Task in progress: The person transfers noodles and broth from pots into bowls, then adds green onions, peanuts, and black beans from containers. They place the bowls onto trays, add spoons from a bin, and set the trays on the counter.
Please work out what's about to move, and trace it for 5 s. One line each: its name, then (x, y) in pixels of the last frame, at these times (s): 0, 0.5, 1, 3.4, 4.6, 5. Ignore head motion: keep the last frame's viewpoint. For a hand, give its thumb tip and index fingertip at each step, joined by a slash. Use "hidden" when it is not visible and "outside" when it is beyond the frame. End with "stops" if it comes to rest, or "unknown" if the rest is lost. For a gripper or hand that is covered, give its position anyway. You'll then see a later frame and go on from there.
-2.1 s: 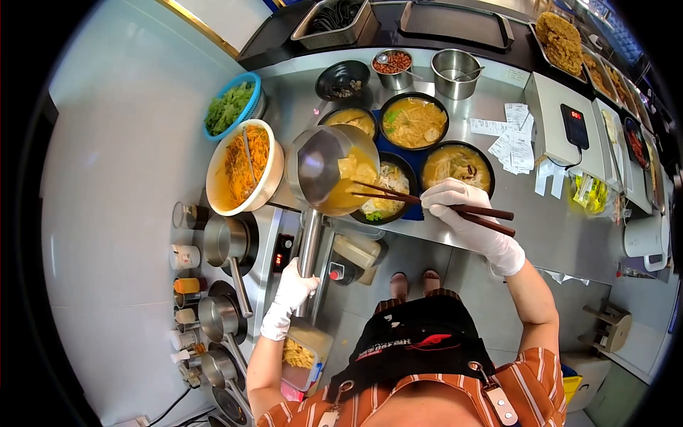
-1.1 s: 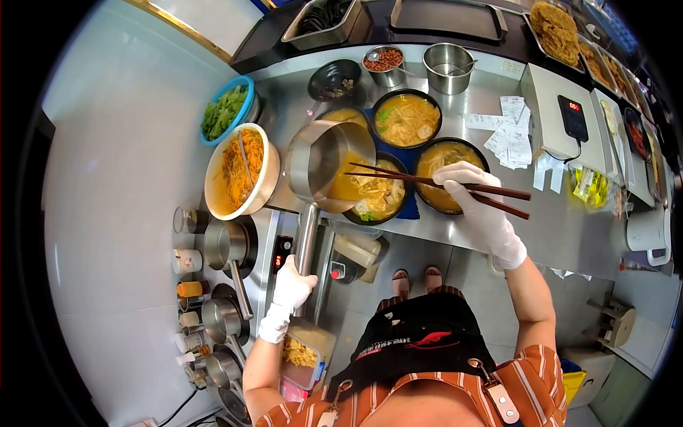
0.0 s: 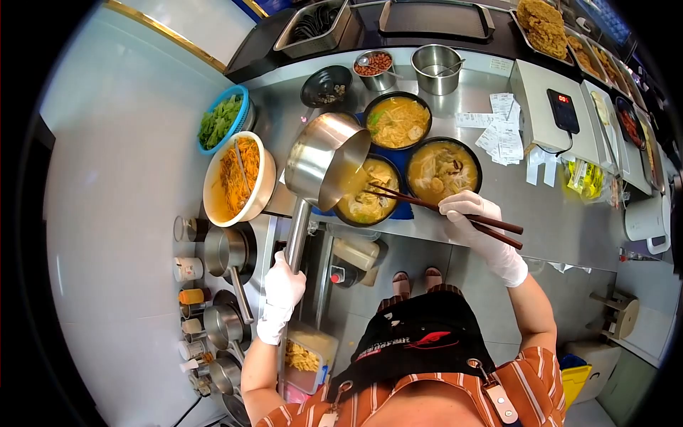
steel saucepan with long handle: (327, 161) (328, 156) (322, 153) hidden (210, 391) (210, 391)
pair of long brown chopsticks: (443, 210) (456, 220) (434, 212) (377, 256) (425, 188) (447, 146)
left hand: (297, 273)/(282, 255) (291, 273)/(279, 255) (298, 275)/(282, 256) (176, 376)/(169, 380) (264, 299)/(253, 293) (271, 293)/(260, 286)
right hand: (448, 216)/(449, 212) (462, 228)/(463, 226) (431, 216)/(432, 212) (383, 250)/(388, 246) (437, 186)/(434, 184) (460, 143)/(457, 142)

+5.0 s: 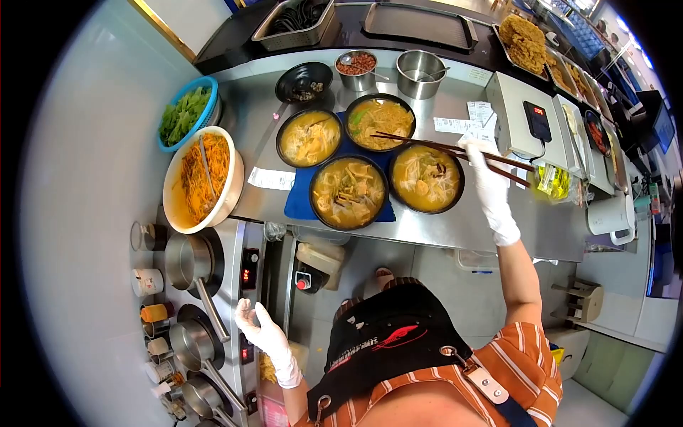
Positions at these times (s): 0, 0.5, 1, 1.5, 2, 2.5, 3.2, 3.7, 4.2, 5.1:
pair of long brown chopsticks: (454, 151) (436, 120) (424, 122) (456, 109) (455, 118) (435, 114) (448, 118) (460, 115) (354, 134) (336, 111)
right hand: (468, 149)/(463, 148) (441, 116)/(439, 117) (417, 117)/(417, 119) (463, 103)/(458, 107) (467, 112)/(461, 114) (437, 109)/(436, 112) (454, 111)/(451, 114) (470, 110)/(464, 112) (353, 135)/(354, 132) (333, 104)/(336, 104)

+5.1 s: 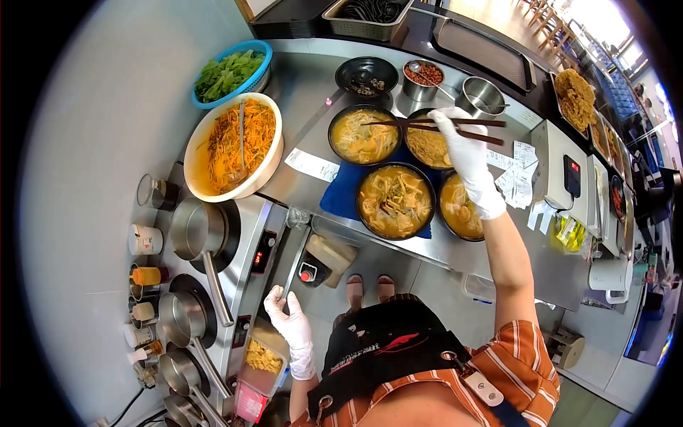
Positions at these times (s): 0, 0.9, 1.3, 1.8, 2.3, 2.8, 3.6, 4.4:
pair of long brown chopsticks: (433, 125) (423, 155) (556, 248) (545, 250) (553, 275) (553, 275) (189, 244) (202, 242)
left hand: (291, 295)/(279, 289) (269, 261)/(261, 252) (283, 250)/(276, 239) (321, 254)/(314, 241) (341, 261)/(333, 249) (346, 274)/(338, 264) (225, 371)/(215, 371) (272, 195)/(264, 178)
right hand: (434, 117)/(434, 118) (418, 150)/(422, 151) (571, 247)/(564, 244) (559, 251)/(553, 249) (562, 281)/(559, 280) (567, 280)/(563, 278) (208, 266)/(198, 262) (493, 124)/(493, 119)

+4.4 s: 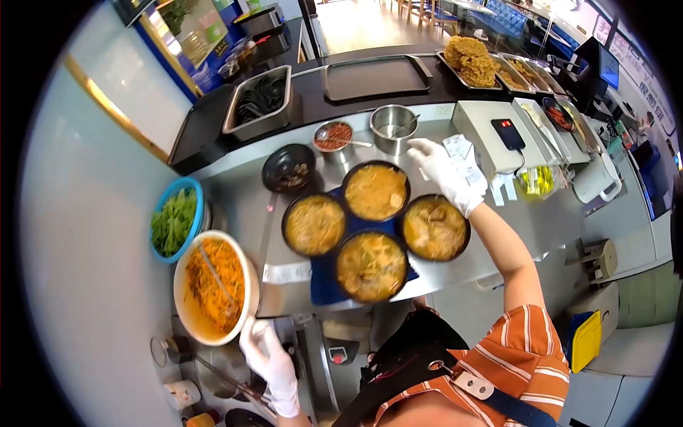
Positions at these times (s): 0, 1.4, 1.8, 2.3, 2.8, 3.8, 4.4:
steel container of chopped green onions: (393, 128) (419, 125) (414, 137) (390, 163) (385, 164) (358, 145) (357, 144)
thin metal garnish spoon: (406, 126) (444, 113) (427, 152) (407, 167) (450, 214) (380, 158) (376, 165)
left hand: (267, 330)/(252, 320) (397, 119)/(397, 114) (393, 130)/(392, 128) (364, 161)/(362, 160) (361, 166)/(359, 162) (340, 162)/(339, 158) (340, 167)/(339, 159)
right hand: (410, 153)/(409, 147) (455, 133)/(453, 125) (441, 147)/(435, 153) (428, 155)/(423, 161) (468, 221)/(465, 215) (394, 167)/(388, 155) (396, 181)/(389, 170)

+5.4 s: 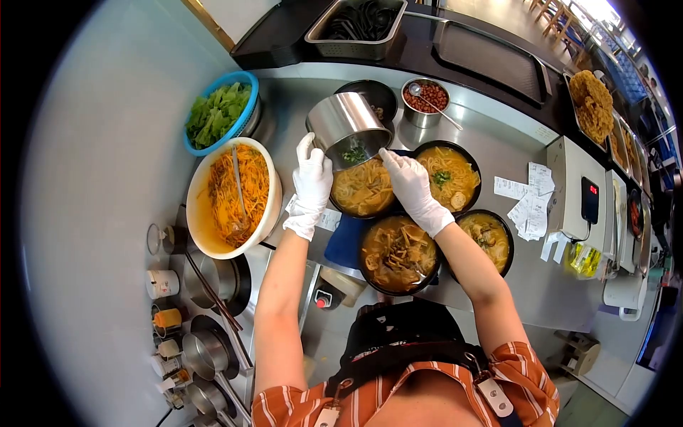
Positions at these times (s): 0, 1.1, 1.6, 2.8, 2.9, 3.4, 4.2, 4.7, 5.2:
steel container of chopped green onions: (348, 129) (345, 136) (356, 154) (412, 234) (416, 235) (405, 228) (412, 226) (403, 225) (398, 216)
thin metal garnish spoon: (372, 153) (367, 151) (367, 182) (412, 234) (414, 238) (405, 238) (411, 228) (414, 214) (403, 205)
left hand: (323, 158)/(321, 149) (310, 153)/(309, 140) (315, 169)/(314, 155) (383, 262)/(384, 264) (383, 263)/(385, 264) (370, 252)/(370, 244) (378, 256)/(380, 255) (368, 247)/(366, 230) (363, 240)/(356, 219)
right hand: (394, 166)/(387, 149) (388, 185)/(378, 166) (389, 221)/(376, 203) (442, 277)/(440, 261) (443, 282)/(440, 268) (439, 287)/(431, 274) (444, 279)/(443, 265) (443, 267)/(442, 252) (436, 263)/(432, 248)

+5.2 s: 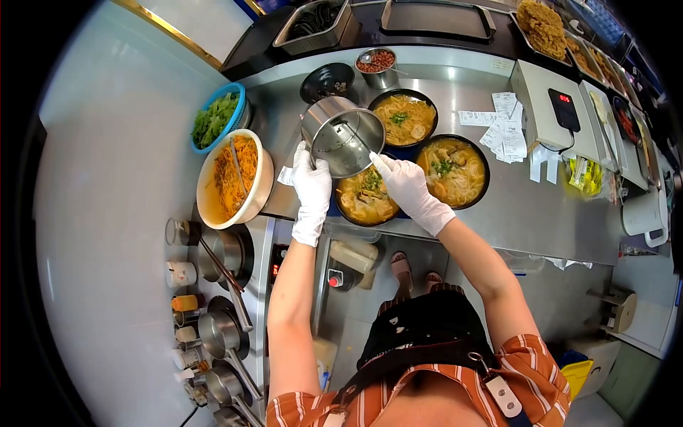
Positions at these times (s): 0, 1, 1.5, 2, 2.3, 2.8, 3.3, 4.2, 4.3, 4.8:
steel container of chopped green onions: (343, 137) (340, 130) (527, 190) (534, 189) (539, 182) stops
thin metal garnish spoon: (360, 140) (388, 187) (569, 210) (551, 212) (559, 196) stops
small metal peanut ladle: (383, 66) (383, 66) (383, 66) (383, 66) (383, 66) (383, 66) (384, 49) (401, 72) (400, 71) (404, 89)
left hand: (316, 162)/(308, 146) (314, 156)/(307, 143) (504, 202)/(500, 200) (520, 197)/(516, 201) (467, 233)/(467, 232) (330, 68)/(333, 71) (360, 69)/(363, 71) (360, 78)/(356, 77) (356, 77)/(353, 76) (348, 77)/(347, 77)
right hand: (388, 172)/(374, 153) (418, 213)/(408, 195) (601, 235)/(596, 227) (572, 215)/(566, 214) (597, 198)/(598, 191) (399, 66)/(402, 72) (384, 44)/(384, 44) (416, 55)/(411, 60) (417, 54)/(412, 59) (417, 81)/(417, 84)

